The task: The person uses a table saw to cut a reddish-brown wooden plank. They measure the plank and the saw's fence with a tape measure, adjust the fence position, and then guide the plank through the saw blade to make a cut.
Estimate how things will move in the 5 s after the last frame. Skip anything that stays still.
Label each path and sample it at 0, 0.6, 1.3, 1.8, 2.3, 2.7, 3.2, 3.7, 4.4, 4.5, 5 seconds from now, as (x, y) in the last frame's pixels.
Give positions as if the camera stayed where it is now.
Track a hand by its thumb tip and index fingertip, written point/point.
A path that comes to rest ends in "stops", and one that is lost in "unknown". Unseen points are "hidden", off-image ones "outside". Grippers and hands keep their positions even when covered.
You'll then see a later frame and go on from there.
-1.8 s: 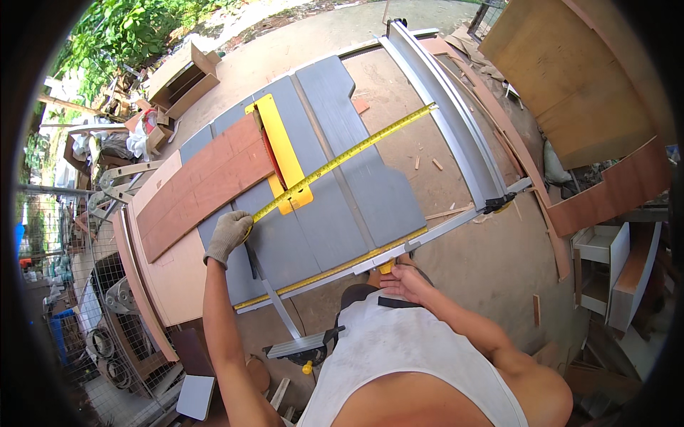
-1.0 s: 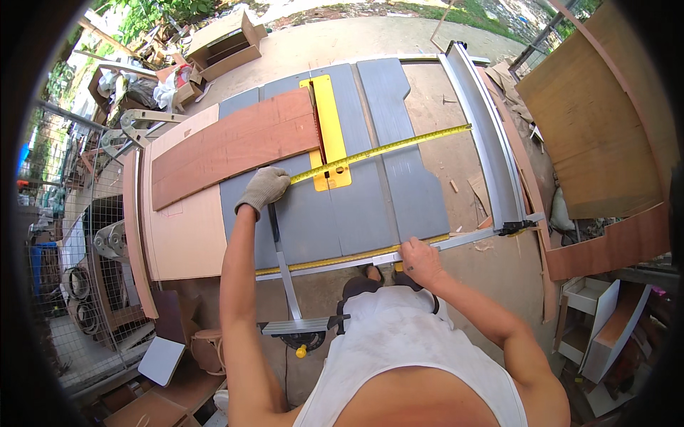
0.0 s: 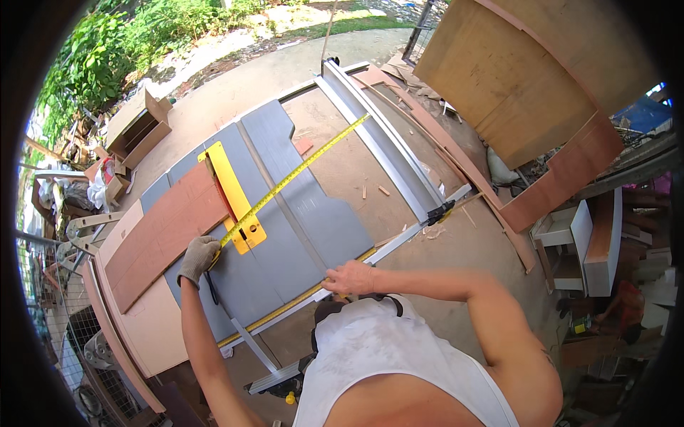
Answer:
yellow and black tape measure: (216, 252) (209, 270) (219, 282) (195, 286) (192, 268) (189, 266) (188, 267) (190, 263) (198, 259) (199, 257) (206, 249)
aluminium rip fence with yellow latches: (383, 137) (383, 137) (383, 137) (383, 137) (383, 137) (383, 137) (383, 137) (396, 142) (386, 132) (387, 132) (394, 128)
left hand: (215, 247)/(217, 251) (210, 262)/(213, 265) (220, 275)/(222, 277) (201, 284)/(201, 288) (191, 264)/(189, 269) (189, 261)/(187, 267) (188, 263)/(185, 270) (194, 258)/(191, 266) (199, 257)/(197, 259) (200, 256)/(198, 258) (204, 247)/(203, 251)
right hand: (339, 287)/(330, 281) (350, 273)/(349, 269) (311, 248)/(311, 249) (304, 185)/(304, 193) (322, 189)/(322, 196) (357, 304)/(362, 286) (334, 303)/(333, 295) (347, 291)/(342, 291) (355, 280)/(346, 283) (355, 276)/(346, 282) (359, 277)/(352, 278)

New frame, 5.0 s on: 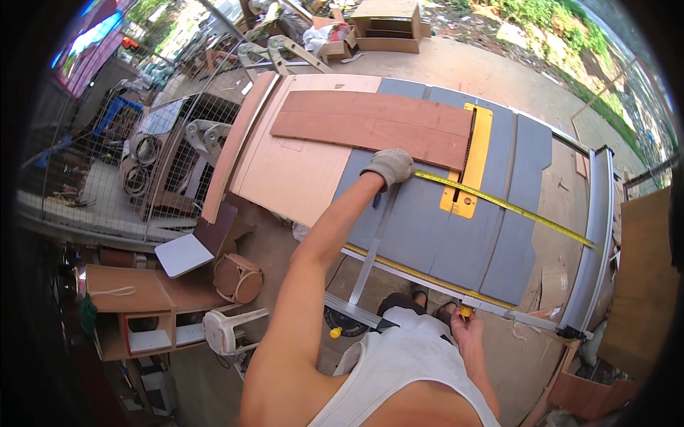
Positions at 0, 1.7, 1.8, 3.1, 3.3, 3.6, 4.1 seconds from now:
yellow and black tape measure: (409, 171) (409, 172) (409, 172) (299, 207) (291, 213) (296, 214) (307, 169)
left hand: (410, 168)/(403, 169) (410, 171)/(402, 169) (410, 171)/(401, 169) (308, 192)/(307, 199) (297, 199)/(298, 205) (301, 201)/(301, 207) (313, 153)/(315, 157)
right hand: (471, 309)/(466, 304) (447, 312)/(450, 312) (447, 311)/(450, 313) (441, 307)/(450, 308) (451, 305)/(444, 302) (448, 309)/(444, 307) (449, 313)/(457, 312)

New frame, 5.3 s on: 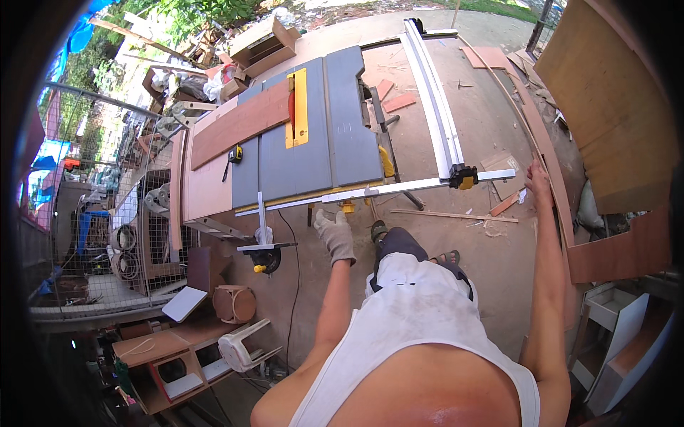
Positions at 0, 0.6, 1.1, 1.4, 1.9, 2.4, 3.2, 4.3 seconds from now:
aluminium rip fence with yellow latches: (434, 98) (428, 99) (403, 102) (407, 101) (392, 105) (392, 106) (397, 87) (393, 71)
left hand: (343, 210)/(323, 209) (357, 209)/(351, 209) (365, 220)/(364, 223) (421, 198)/(430, 201) (406, 198)/(409, 199) (397, 215)/(407, 211) (421, 235)/(420, 235) (426, 269)/(427, 264)
right hand: (533, 161)/(527, 168) (508, 168)/(505, 174) (487, 173)/(484, 182) (484, 178)/(483, 178) (553, 199)/(549, 201) (519, 133)/(515, 134) (375, 31)/(385, 44) (389, 30)/(392, 40)

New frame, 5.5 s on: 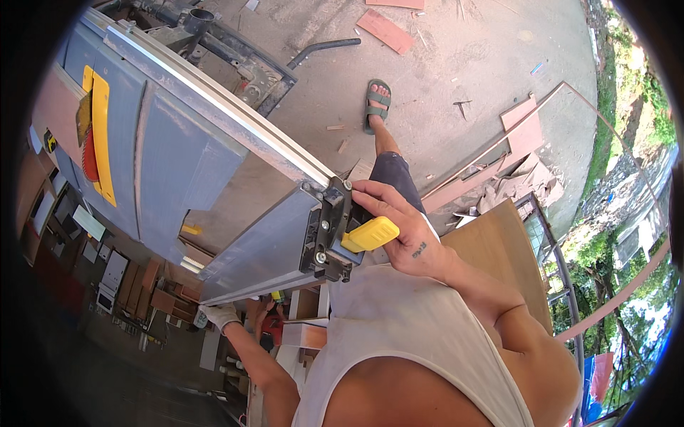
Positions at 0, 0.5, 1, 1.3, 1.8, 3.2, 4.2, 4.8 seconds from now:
aluminium rip fence with yellow latches: (262, 251) (266, 224) (264, 224) (258, 219) (264, 202) (280, 205) (316, 203) (282, 177)
left hand: (198, 304)/(205, 292) (198, 298)/(207, 283) (207, 280)/(210, 268) (211, 278)/(214, 269) (209, 276)/(215, 262) (240, 257)/(233, 251) (242, 276)/(233, 264) (228, 261)/(220, 256)
right hand: (380, 226)/(355, 195) (381, 184)/(364, 171) (429, 141)/(420, 134) (462, 103)/(452, 79) (471, 79)/(468, 61) (487, 143)/(486, 109) (538, 72)/(525, 66) (441, 53)/(449, 48)

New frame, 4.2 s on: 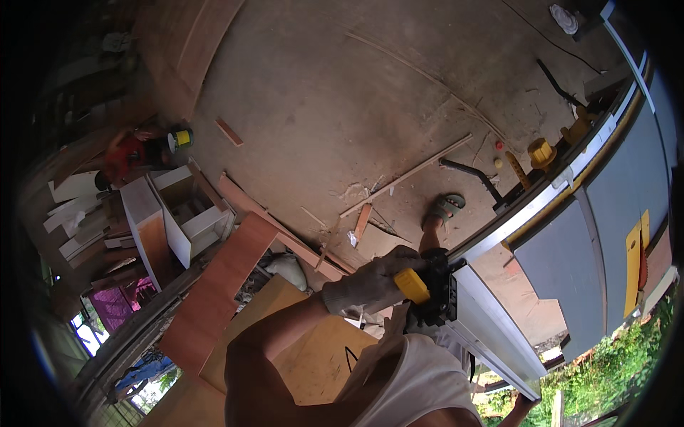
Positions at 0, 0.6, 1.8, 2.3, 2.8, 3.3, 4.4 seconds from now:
aluminium rip fence with yellow latches: (494, 331) (510, 304) (524, 295) (522, 301) (518, 304) (511, 324) (496, 342)
left hand: (412, 287)/(427, 267) (430, 258)/(439, 244) (432, 229)/(438, 215) (421, 229)/(428, 217) (410, 246)/(421, 218) (414, 250)/(404, 219) (419, 298)/(416, 279)
right hand: (542, 377)/(538, 368) (541, 343)/(539, 339) (551, 363)/(553, 357) (549, 373)/(547, 366) (546, 363)/(545, 356) (608, 366)/(611, 350) (469, 263)/(466, 261)

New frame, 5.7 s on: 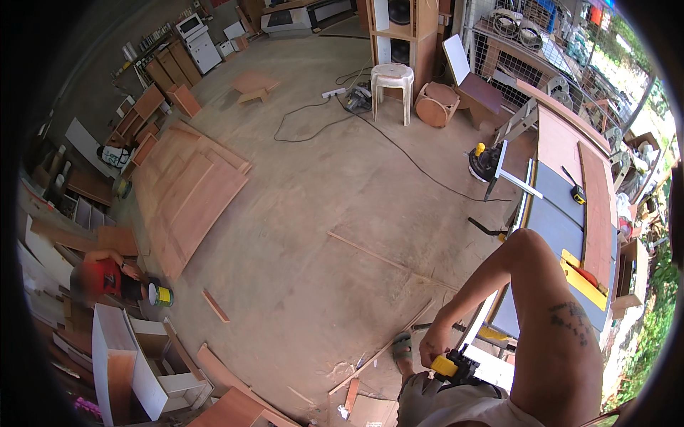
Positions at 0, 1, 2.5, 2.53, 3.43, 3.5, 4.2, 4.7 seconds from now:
aluminium rip fence with yellow latches: (489, 368) (500, 373) (502, 369) (503, 370) (491, 376) (494, 370) (509, 379) (521, 402)
left hand: (436, 374)/(434, 361) (406, 345)/(406, 338) (369, 307)/(377, 318) (372, 309)/(379, 320) (363, 302)/(372, 307) (356, 300)/(367, 306) (365, 303)/(370, 309) (375, 330)/(380, 328)
right hand: (440, 363)/(439, 367) (598, 336)/(604, 322) (553, 404)/(550, 401) (552, 404)/(550, 401) (550, 402)/(543, 403) (550, 402)/(545, 402) (576, 409)/(566, 404) (574, 422)/(570, 421)

